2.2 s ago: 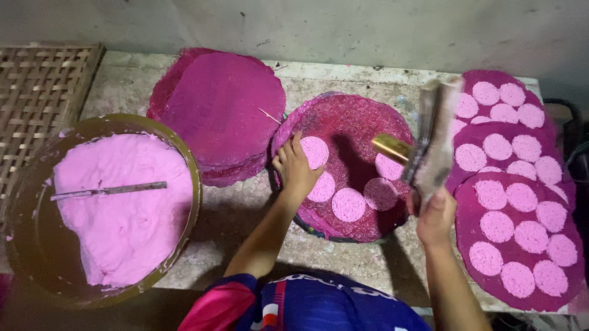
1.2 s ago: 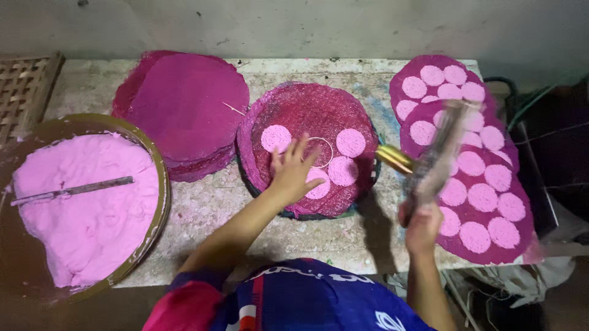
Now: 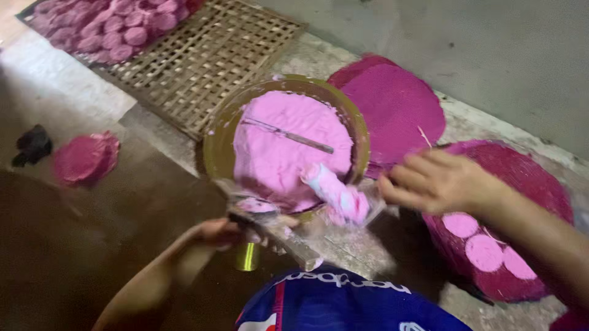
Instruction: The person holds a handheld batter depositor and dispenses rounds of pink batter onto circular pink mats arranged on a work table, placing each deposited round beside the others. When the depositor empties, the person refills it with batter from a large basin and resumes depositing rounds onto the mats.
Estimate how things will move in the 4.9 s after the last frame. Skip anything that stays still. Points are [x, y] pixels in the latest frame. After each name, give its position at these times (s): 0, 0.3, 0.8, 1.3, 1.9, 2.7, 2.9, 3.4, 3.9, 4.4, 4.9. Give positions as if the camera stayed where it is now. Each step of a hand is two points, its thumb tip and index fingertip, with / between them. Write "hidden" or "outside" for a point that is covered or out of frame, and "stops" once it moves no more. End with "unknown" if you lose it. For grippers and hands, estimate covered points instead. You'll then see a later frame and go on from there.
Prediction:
wooden batter press with brass nozzle: [285, 221] [231, 157] [212, 157] [213, 155] [227, 144] [281, 157] [284, 162] [271, 148] [250, 123] [223, 107] [324, 189]
long narrow batter spatula: [289, 135] [284, 132] [277, 128] [281, 138] [288, 153] [296, 154] [299, 162] [297, 159] [286, 162] [293, 147] [304, 143]
left hand: [268, 230]/[279, 225] [242, 174]/[243, 172] [227, 167]/[230, 170] [229, 164]/[224, 158] [240, 149]/[220, 128] [289, 167]/[288, 147] [289, 176]/[286, 151] [271, 155]/[277, 126] [268, 137]/[255, 118] [239, 126]/[235, 116] [320, 219]/[320, 196]
right hand: [396, 186]/[381, 180] [307, 125]/[301, 106] [304, 133]/[303, 125] [249, 139]/[256, 138] [331, 143]/[318, 146] [316, 166]/[310, 156] [325, 180]/[321, 171] [327, 163]/[321, 152] [308, 173]/[294, 155] [319, 169]/[310, 155] [369, 169]/[385, 103]

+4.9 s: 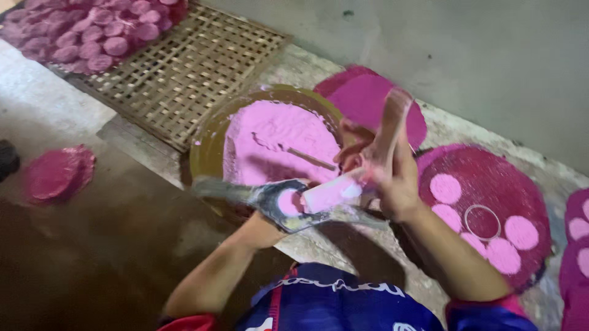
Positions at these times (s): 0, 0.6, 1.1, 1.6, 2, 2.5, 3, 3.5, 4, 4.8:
wooden batter press with brass nozzle: [318, 195] [416, 258] [515, 281] [527, 219] [514, 221] [506, 207] [515, 207] [532, 213] outside outside
thin white ring mold: [482, 222] [482, 222] [482, 222] [482, 222] [482, 222] [482, 222] [482, 222] [482, 222] [477, 223] [472, 172]
left hand: [313, 226]/[312, 203] [400, 265]/[402, 243] [477, 196]/[505, 204] [476, 155]/[483, 156] [465, 160]/[470, 163] [465, 142]/[469, 149] [474, 144]/[480, 151] [480, 161]/[484, 166] [472, 243]/[475, 193] [470, 157]/[451, 129]
right hand: [364, 172]/[376, 108] [469, 295]/[453, 217] [550, 310]/[495, 320] [562, 242]/[539, 277] [546, 240]/[532, 272] [531, 228]/[513, 244] [547, 228]/[530, 252] [567, 246]/[533, 245] outside/[584, 305] outside

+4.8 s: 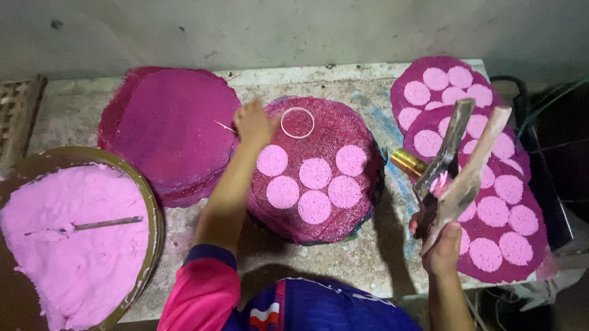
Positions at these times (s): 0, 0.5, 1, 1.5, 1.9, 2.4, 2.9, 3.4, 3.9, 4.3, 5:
wooden batter press with brass nozzle: [445, 182] [420, 173] [386, 175] [402, 188] [359, 176] [303, 168] [310, 162] [311, 170] [256, 292] outside outside
thin white ring mold: [297, 122] [297, 122] [286, 203] [306, 188] stops
long narrow batter spatula: [85, 226] [85, 226] [85, 226] [85, 226] [85, 226] [85, 226] [85, 226] [85, 226] [85, 226] [85, 226] [45, 235]
left hand: [285, 111]/[256, 92] [246, 191]/[242, 173] [290, 223]/[254, 179] [308, 207]/[282, 169] [310, 182]/[284, 145] [223, 137]/[248, 146] [240, 132]/[259, 143] [242, 139]/[257, 149] [266, 298]/[286, 280] outside [28, 304]/[30, 300]
right hand: [460, 228]/[423, 209] [434, 215]/[399, 201] [407, 218]/[378, 202] [420, 230]/[386, 218] [384, 205]/[370, 219] [323, 171]/[342, 192] [328, 169]/[349, 175] [332, 172]/[347, 183] outside/[295, 279] outside [104, 218]/[95, 200]

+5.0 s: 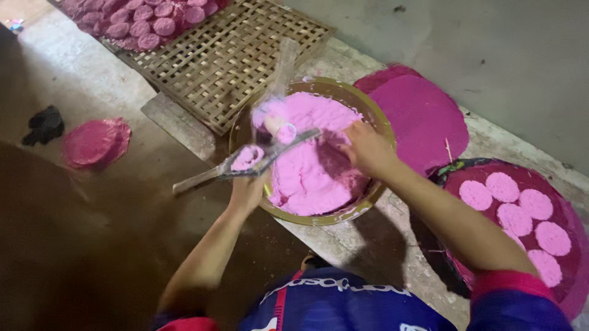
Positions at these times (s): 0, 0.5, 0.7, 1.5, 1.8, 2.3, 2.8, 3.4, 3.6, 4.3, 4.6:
wooden batter press with brass nozzle: [260, 145] [233, 144] [235, 147] [262, 139] [305, 155] [286, 140] [298, 133] [313, 166] [297, 160] [285, 145] [276, 133]
long narrow batter spatula: [307, 132] [288, 122] [291, 128] [309, 156] [335, 151] [323, 137] [325, 150] [324, 164] [331, 170] [304, 140] [310, 171]
left hand: [269, 167]/[269, 164] [252, 159]/[254, 158] [252, 157]/[252, 155] [273, 140]/[258, 125] [310, 161]/[303, 129] [297, 146]/[291, 134] [305, 141]/[292, 116] [323, 170]/[329, 144] [302, 170]/[308, 142] [297, 151]/[289, 133] [286, 144]/[273, 118]
right hand: [344, 150]/[347, 134] [315, 124]/[308, 120] [275, 119]/[276, 122] [356, 158]/[340, 156] [362, 161]/[357, 155] [366, 173]/[348, 143] [351, 178]/[345, 160] [343, 179]/[342, 168] [381, 190]/[373, 179] [354, 176]/[336, 149] [338, 189]/[317, 165]

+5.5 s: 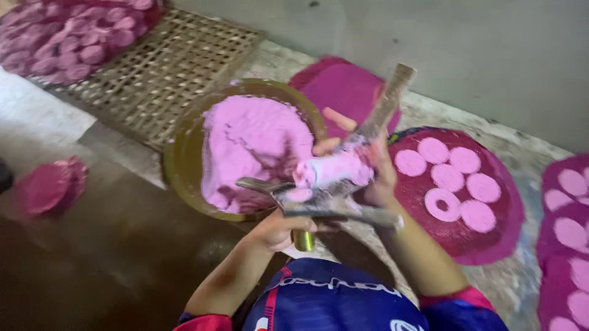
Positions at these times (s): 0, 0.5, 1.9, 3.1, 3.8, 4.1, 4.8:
wooden batter press with brass nozzle: [320, 191] [407, 268] [483, 194] [558, 244] [497, 213] [450, 192] [431, 174]
thin white ring mold: [443, 205] [443, 205] [443, 205] [445, 201] [414, 187] stops
left hand: [312, 228]/[322, 208] [397, 298]/[417, 260] [440, 129]/[450, 132] [440, 224]/[431, 177] [417, 191]/[398, 152] [387, 130]/[416, 127] [374, 130]/[382, 136]
right hand: [378, 142]/[343, 109] [438, 292]/[446, 262] [509, 215]/[497, 243] [577, 293]/[529, 252] [524, 251]/[477, 234] [484, 201]/[462, 232] [454, 184]/[469, 214]

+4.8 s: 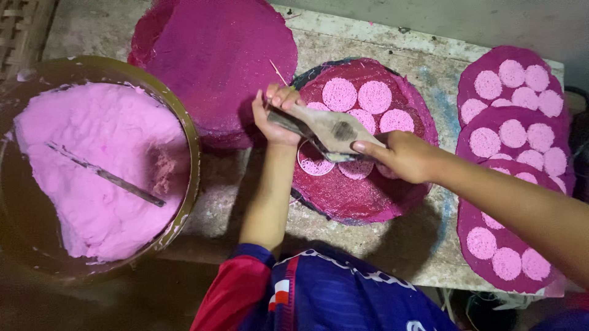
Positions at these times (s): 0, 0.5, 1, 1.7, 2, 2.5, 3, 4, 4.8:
wooden batter press with brass nozzle: [335, 135] [320, 140] [329, 129] [399, 152] [454, 185] [453, 201] [297, 330] [111, 228] [0, 219]
thin white ring mold: [316, 157] [316, 157] [316, 157] [317, 157] [334, 184] [338, 193] [337, 196] [337, 196] hidden
left hand: [259, 92]/[269, 99] [241, 90]/[257, 99] [252, 81]/[267, 87] [324, 174]/[300, 127] [338, 205]/[316, 155] [344, 213]/[324, 161] [293, 313]/[301, 295] [121, 267]/[137, 255] [30, 214]/[5, 212]
right hand: [358, 145]/[382, 168] [342, 146]/[353, 172] [348, 141]/[364, 158] [427, 203]/[397, 181] [471, 236]/[440, 205] [464, 251]/[432, 221] outside/[336, 295] [113, 166]/[59, 162] [112, 207]/[102, 195]

